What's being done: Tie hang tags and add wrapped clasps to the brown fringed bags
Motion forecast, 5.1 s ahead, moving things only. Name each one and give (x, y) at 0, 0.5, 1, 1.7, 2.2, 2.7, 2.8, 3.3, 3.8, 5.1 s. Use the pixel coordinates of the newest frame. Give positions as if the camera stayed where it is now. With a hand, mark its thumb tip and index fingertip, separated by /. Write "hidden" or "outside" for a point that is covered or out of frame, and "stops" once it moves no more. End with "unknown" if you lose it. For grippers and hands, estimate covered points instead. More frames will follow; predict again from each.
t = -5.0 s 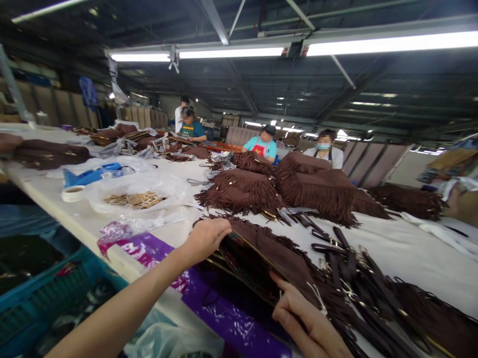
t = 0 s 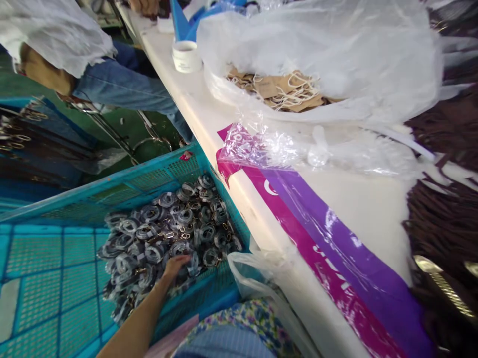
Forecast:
brown fringed bag: (448, 254) (448, 254) (404, 235) hidden hidden hidden hidden hidden hidden hidden

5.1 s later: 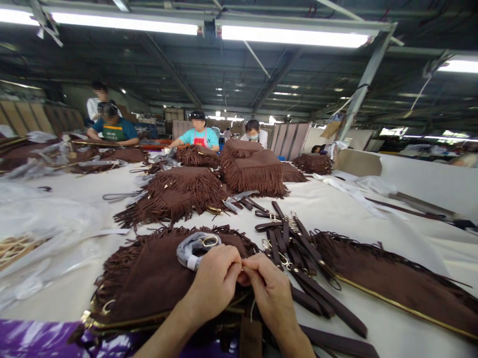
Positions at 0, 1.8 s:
brown fringed bag: (161, 278) (194, 285)
plastic-wrapped coiled strap with clasp: (198, 250) (183, 351)
left hand: (238, 262)/(238, 276) (187, 250)/(186, 259)
right hand: (246, 264)/(239, 276) outside/(185, 354)

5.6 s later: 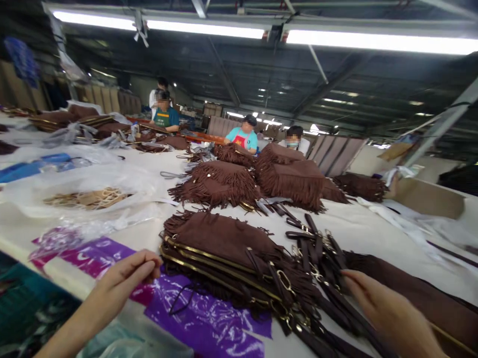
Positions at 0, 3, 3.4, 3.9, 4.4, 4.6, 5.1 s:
brown paper hang tag: hidden (216, 219) (283, 225) outside hidden hidden hidden
left hand: (158, 263)/(162, 270) (218, 201)/(220, 212) (265, 254)/(273, 272) (277, 333)/(268, 344) outside (305, 351)/outside (300, 310)/(285, 307)
right hand: (329, 274)/(327, 280) (230, 237)/(230, 215) (279, 231)/(267, 232) outside/(345, 328) outside (317, 331)/(322, 322) outside/(268, 346)

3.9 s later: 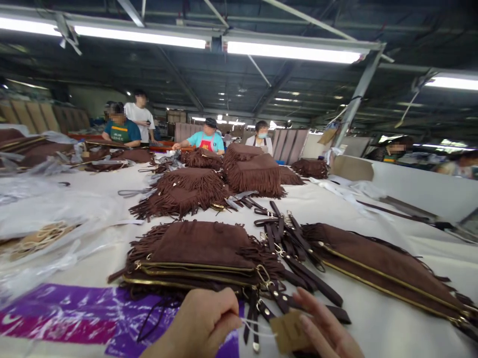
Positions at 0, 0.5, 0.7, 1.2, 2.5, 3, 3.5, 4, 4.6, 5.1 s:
brown paper hang tag: (290, 331) hidden hidden hidden outside outside outside outside outside outside
dark brown wrist strap with gold clasp: hidden hidden hidden hidden hidden (240, 307) (169, 346) (190, 344) (185, 357) outside
left hand: (237, 317)/(231, 330) (268, 337)/(274, 350) (265, 323)/(273, 329) (257, 289)/(248, 291) (260, 323)/(259, 342) (245, 324)/(239, 352) (224, 306)/(236, 296) (224, 283)/(231, 287) (222, 287)/(232, 292) (225, 290)/(234, 294)
right hand: (304, 309)/(296, 291) (283, 324)/(278, 347) (280, 302)/(284, 293) (250, 348)/(241, 333) (283, 306)/(274, 310) (256, 328)/(252, 342) (268, 301)/(271, 321) (250, 294)/(248, 312) (250, 291)/(248, 307) (244, 292)/(242, 308)

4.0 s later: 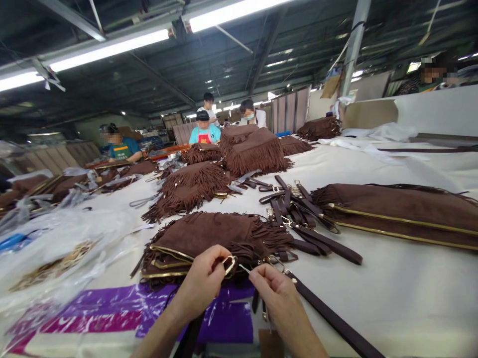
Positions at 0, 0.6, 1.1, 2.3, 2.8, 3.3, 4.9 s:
brown paper hang tag: (271, 344) (270, 341) (268, 341) (253, 284) (253, 280) (253, 290) hidden
dark brown wrist strap with gold clasp: (196, 323) (191, 335) (192, 337) (240, 310) (242, 308) (243, 310) hidden
left hand: (224, 265)/(233, 267) (223, 269)/(233, 272) (226, 271)/(236, 273) (231, 238)/(235, 246) (239, 254)/(239, 265) (240, 252)/(235, 255) (263, 287)/(282, 273)
right hand: (250, 271)/(253, 287) (250, 268)/(252, 283) (245, 270)/(247, 285) (239, 251)/(239, 262) (241, 248)/(242, 254) (256, 277)/(254, 279) unknown

